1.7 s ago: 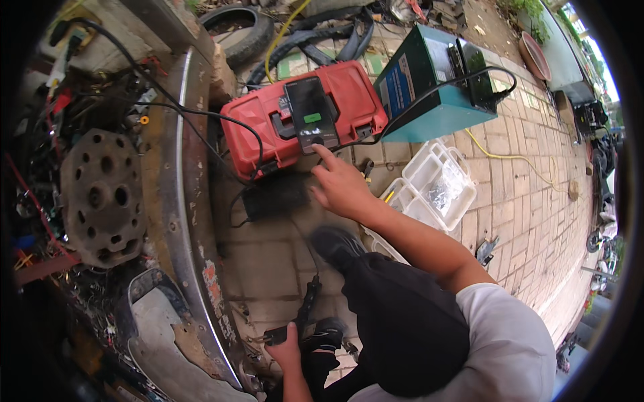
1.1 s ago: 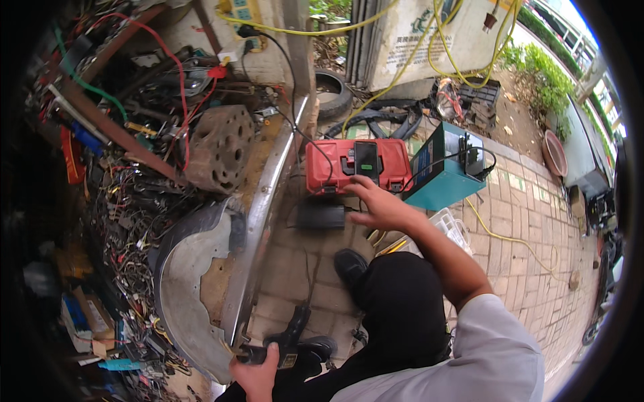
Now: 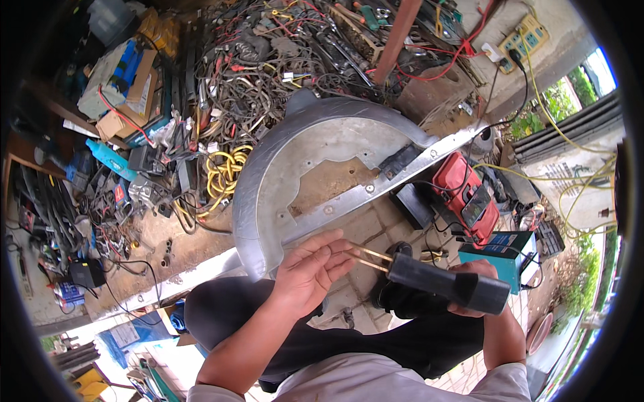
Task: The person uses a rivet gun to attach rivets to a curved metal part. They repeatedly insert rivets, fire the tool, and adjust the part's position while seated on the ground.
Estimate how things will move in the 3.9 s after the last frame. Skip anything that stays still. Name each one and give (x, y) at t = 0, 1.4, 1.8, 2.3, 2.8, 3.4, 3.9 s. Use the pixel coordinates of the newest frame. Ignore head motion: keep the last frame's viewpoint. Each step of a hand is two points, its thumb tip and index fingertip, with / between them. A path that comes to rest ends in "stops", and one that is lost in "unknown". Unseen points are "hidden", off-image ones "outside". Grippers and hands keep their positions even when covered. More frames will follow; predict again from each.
black gun tool with brass prongs: (448, 284) (452, 293) (454, 295) (457, 302) (458, 305) (450, 290) (447, 284)
left hand: (324, 250)/(339, 235) (338, 275)/(357, 261) (340, 291)/(362, 280) (339, 313)/(369, 295) (341, 326)/(380, 297) (329, 313)/(359, 299) (323, 298)/(332, 289)
right hand: (444, 317)/(449, 283) (471, 293)/(458, 287) (468, 299)/(458, 291) (462, 318)/(466, 294) (462, 323)/(464, 298) (465, 319)/(437, 298) (462, 317)/(428, 292)

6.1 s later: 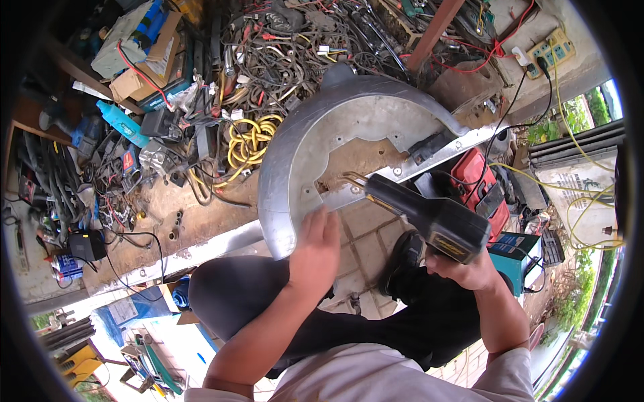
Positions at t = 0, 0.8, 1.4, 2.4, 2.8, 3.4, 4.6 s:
black gun tool with brass prongs: (428, 214) (391, 211) (391, 215) (384, 216) (384, 215) (369, 205) (357, 208)
curved silver-gray fender: (324, 121) (320, 121) (320, 117) (315, 121) (315, 121) (311, 126) (311, 132)
left hand: (333, 234)/(330, 215) (302, 222)/(304, 195) (303, 217)/(303, 201) (311, 212)/(308, 200) (310, 215)/(309, 205) (311, 208)/(307, 198) (313, 209)/(308, 194)
right hand: (430, 264)/(428, 236) (392, 251)/(395, 233) (393, 256)/(394, 233) (385, 258)/(387, 232) (385, 253)/(387, 230) (361, 251)/(369, 235) (353, 248)/(367, 215)

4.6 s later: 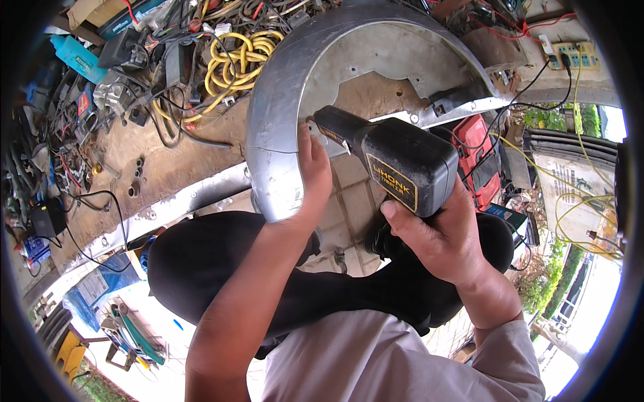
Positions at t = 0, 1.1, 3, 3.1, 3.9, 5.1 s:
black gun tool with brass prongs: (390, 157) (393, 149) (398, 146) (398, 146) (395, 144) (392, 145)
right hand: (386, 211)/(398, 167) (393, 201)/(397, 146) (401, 189)/(403, 156) (401, 190)/(403, 154) (397, 197)/(398, 145) (392, 196)/(396, 150)

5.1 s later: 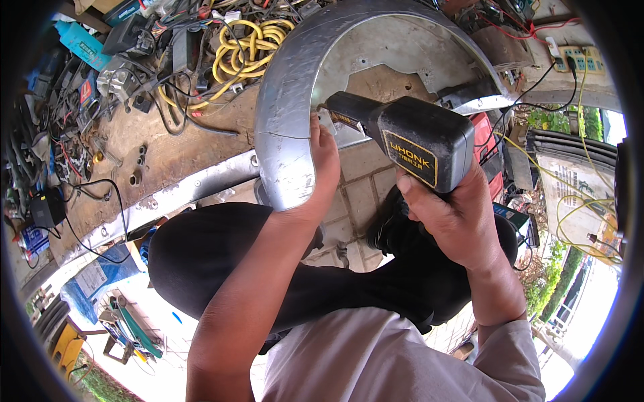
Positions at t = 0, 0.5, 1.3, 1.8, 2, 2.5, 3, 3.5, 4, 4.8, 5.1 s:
black gun tool with brass prongs: (404, 136) (404, 136) (404, 153) (405, 151) (403, 154) (405, 157) (405, 155) (407, 156) (476, 197) (336, 187) (335, 185)
curved silver-gray fender: (332, 46) (331, 46) (332, 46) (332, 46) (332, 46) (333, 46) (333, 45) (335, 45) (340, 39) (363, 32) (377, 28)
left hand: (317, 138)/(309, 120) (318, 136)/(309, 119) (317, 140)/(311, 127) (315, 142)/(311, 126) (316, 142)/(311, 127) (317, 138)/(311, 126) (316, 137)/(309, 124) (317, 146)/(316, 129) (313, 145)/(307, 127) (305, 149)/(308, 133) (299, 153)/(302, 136)
right hand: (403, 187)/(407, 142) (402, 188)/(408, 142) (395, 202)/(402, 156) (395, 201)/(402, 155) (393, 205)/(400, 161) (393, 207)/(402, 163) (394, 207)/(401, 162) (396, 210)/(408, 163) (472, 248)/(479, 188) (347, 197)/(336, 180) (346, 195)/(338, 182)

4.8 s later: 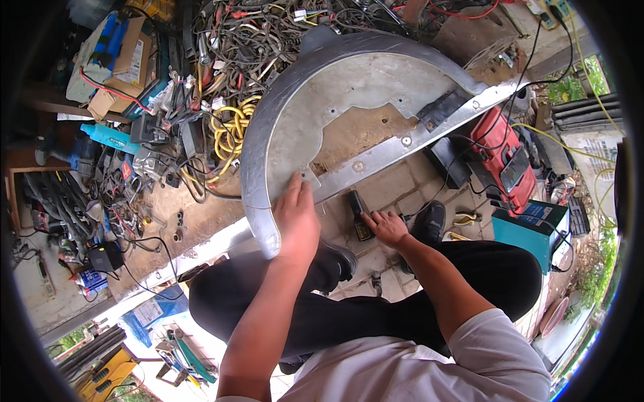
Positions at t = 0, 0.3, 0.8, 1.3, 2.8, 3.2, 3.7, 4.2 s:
black gun tool with brass prongs: (362, 220) (362, 218) (386, 225) stops
left hand: (305, 200)/(305, 185) (301, 203)/(301, 188) (287, 193)/(286, 178) (266, 181)/(264, 162) (291, 224)/(292, 209) (304, 225)/(298, 218) (413, 257)/(418, 237) (374, 275)/(371, 250)
right hand: (375, 227)/(363, 213) (375, 226)/(366, 214) (473, 177)/(473, 161) (445, 289)/(444, 289) (441, 281)/(439, 283) (448, 274)/(445, 273) (525, 224)/(518, 218) (512, 192)/(507, 176)

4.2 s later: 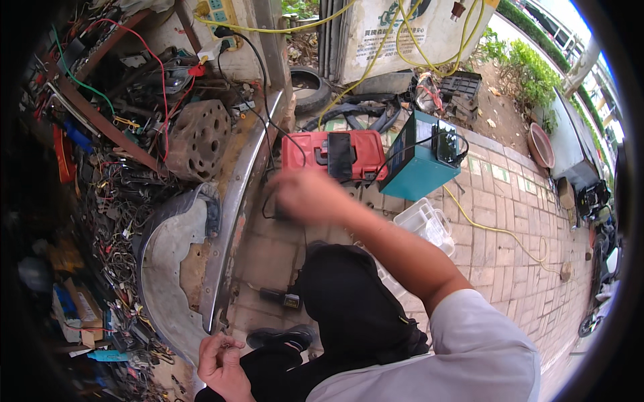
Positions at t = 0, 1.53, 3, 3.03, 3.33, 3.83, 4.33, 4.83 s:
black gun tool with brass prongs: (285, 297) (288, 298) (235, 298) (235, 298) (232, 300) (228, 297) (219, 295) (220, 309)
left hand: (236, 345)/(225, 333) (263, 326)/(258, 317) (238, 332)/(228, 320) (238, 332)/(228, 320) (240, 332)/(230, 319) (240, 333)/(232, 320) (236, 336)/(229, 324) (236, 338)/(231, 324)
right hand: (288, 211)/(281, 202) (306, 288)/(302, 285) (308, 275)/(288, 266) (308, 274)/(287, 267) (305, 273)/(285, 266) (302, 277)/(285, 266) (294, 274)/(287, 267) (294, 295)/(277, 280)

